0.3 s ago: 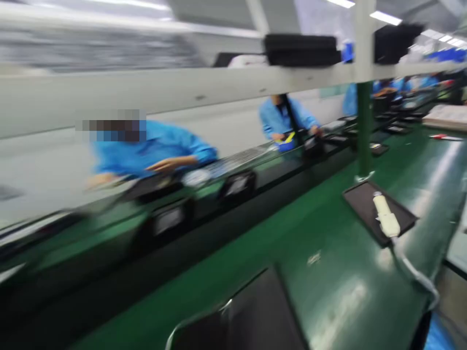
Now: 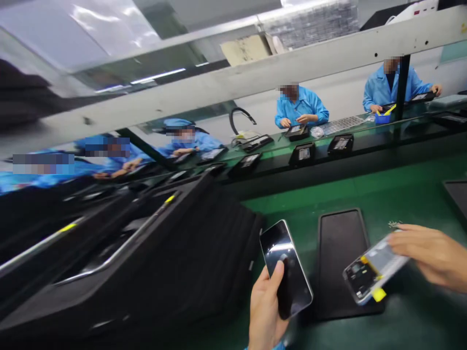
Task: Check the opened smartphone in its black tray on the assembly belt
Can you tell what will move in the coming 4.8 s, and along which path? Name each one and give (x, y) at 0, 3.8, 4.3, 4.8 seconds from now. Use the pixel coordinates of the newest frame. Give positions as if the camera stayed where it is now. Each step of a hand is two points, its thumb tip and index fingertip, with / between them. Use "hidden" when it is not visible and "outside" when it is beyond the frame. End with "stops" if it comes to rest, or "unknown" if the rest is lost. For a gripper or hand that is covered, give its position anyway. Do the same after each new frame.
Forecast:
black foam tray: (346, 262) (347, 262) (348, 265) (355, 277)
opened smartphone with white battery label: hidden (343, 253) (342, 255) (345, 277)
left hand: (290, 259)/(288, 255) (324, 218)/(322, 213) (321, 249)/(321, 240) (360, 262)/(380, 268)

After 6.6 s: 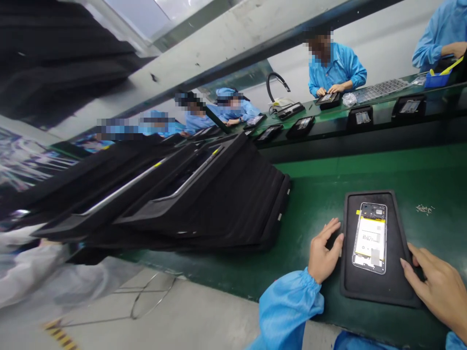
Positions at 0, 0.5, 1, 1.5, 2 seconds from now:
left hand: (342, 236)/(344, 224) (347, 221)/(357, 209) (348, 222)/(358, 211) (347, 223)/(357, 211) (399, 248)/(377, 209)

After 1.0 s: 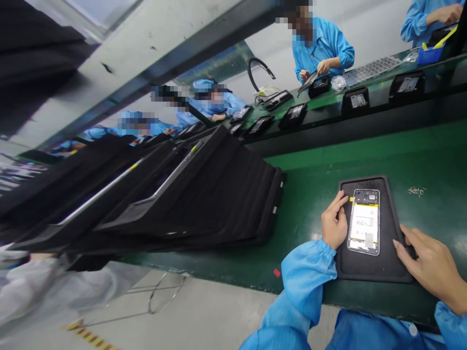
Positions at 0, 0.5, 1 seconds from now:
left hand: (341, 209)/(350, 198) (340, 210)/(349, 198) (391, 231)/(369, 195)

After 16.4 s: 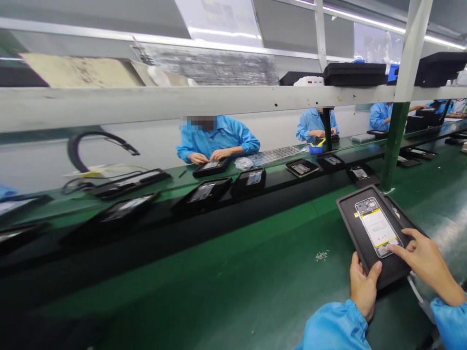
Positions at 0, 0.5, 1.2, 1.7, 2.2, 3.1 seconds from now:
right hand: (388, 243)/(399, 233) (379, 248)/(393, 236) (392, 236)/(386, 235) (396, 235)/(387, 232) (395, 242)/(386, 235) (395, 250)/(384, 237)

